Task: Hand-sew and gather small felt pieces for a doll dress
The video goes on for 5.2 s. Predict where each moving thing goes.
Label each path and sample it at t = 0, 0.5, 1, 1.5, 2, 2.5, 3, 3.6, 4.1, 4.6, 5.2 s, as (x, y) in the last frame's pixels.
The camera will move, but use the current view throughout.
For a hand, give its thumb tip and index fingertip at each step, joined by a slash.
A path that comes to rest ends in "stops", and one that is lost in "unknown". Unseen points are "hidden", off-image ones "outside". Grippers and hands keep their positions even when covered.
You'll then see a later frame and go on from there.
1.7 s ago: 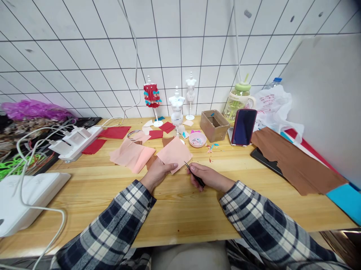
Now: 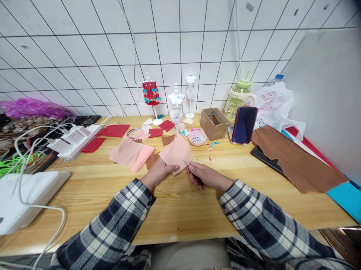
left hand: (181, 166)/(179, 149) (181, 166)/(179, 149) (183, 168)/(181, 152) (185, 169)/(183, 153) (186, 172)/(184, 156) (187, 171)/(187, 157) (181, 162)/(182, 151) (184, 165)/(182, 150) (184, 164)/(182, 152) (183, 165)/(183, 151) (186, 169)/(187, 160)

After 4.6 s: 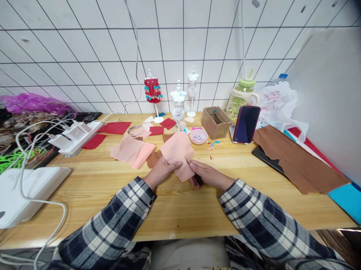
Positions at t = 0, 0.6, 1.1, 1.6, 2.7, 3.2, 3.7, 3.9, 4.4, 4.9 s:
left hand: (184, 163)/(184, 149) (187, 167)/(188, 158) (183, 160)/(183, 149) (183, 160)/(181, 148) (185, 161)/(182, 148) (186, 164)/(184, 151) (186, 163)/(184, 149) (185, 161)/(184, 151) (183, 158)/(180, 146) (183, 159)/(180, 146)

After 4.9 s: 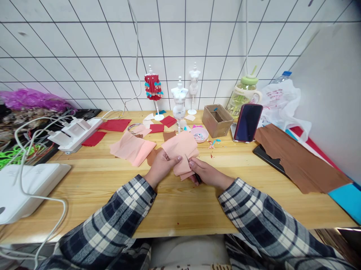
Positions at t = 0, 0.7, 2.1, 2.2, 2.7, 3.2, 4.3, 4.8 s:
pink felt piece: (182, 152) (184, 154) (183, 156) (185, 158) (184, 159) (185, 160) stops

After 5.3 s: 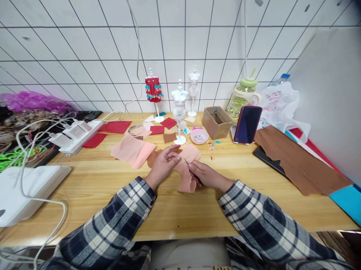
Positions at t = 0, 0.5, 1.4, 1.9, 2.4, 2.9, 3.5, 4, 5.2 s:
black thread snips: (194, 175) (193, 173) (192, 172) (192, 172) (202, 165) (196, 161) (197, 166) (197, 166) (194, 166)
pink felt piece: (185, 170) (185, 172) (186, 174) (186, 175) (186, 177) (180, 162) (188, 179) (180, 185) (181, 160)
pink felt strip: hidden hidden hidden hidden (209, 145) (220, 162) stops
left hand: (182, 158)/(180, 147) (184, 160)/(181, 147) (186, 162)/(183, 147) (187, 163)/(183, 147) (184, 160)/(181, 146) (171, 150)/(167, 139) (190, 176)/(184, 177) (180, 180)/(180, 184) (182, 162)/(184, 153)
right hand: (188, 164)/(192, 174) (188, 164)/(193, 173) (187, 164)/(193, 174) (187, 164)/(192, 174) (196, 152)/(195, 158) (188, 169)/(191, 168) (191, 175)/(190, 171) (193, 174)/(191, 163) (191, 159)/(188, 169)

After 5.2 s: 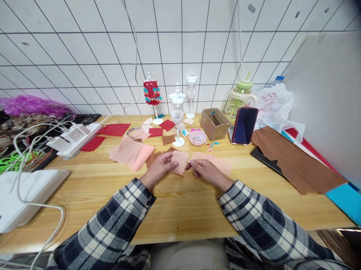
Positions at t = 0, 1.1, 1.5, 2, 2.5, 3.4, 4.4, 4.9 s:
left hand: (180, 164)/(182, 154) (184, 166)/(184, 155) (184, 166)/(185, 155) (184, 166)/(185, 154) (185, 167)/(186, 154) (187, 167)/(187, 155) (188, 169)/(187, 156) (184, 165)/(185, 155)

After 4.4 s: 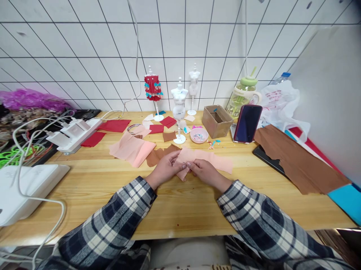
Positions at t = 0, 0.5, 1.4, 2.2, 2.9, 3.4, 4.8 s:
pink felt piece: (183, 162) (183, 160) (184, 160) (184, 161) (184, 159) (183, 158) (172, 154)
left hand: (189, 166)/(188, 153) (185, 163)/(186, 152) (187, 165)/(187, 151) (187, 165)/(186, 151) (186, 163)/(184, 148) (186, 163)/(184, 149) (172, 150)/(171, 143)
right hand: (186, 163)/(190, 172) (190, 164)/(188, 166) (188, 163)/(185, 161) (185, 164)/(181, 157) (187, 162)/(187, 164) (187, 162)/(187, 165) (188, 173)/(187, 171)

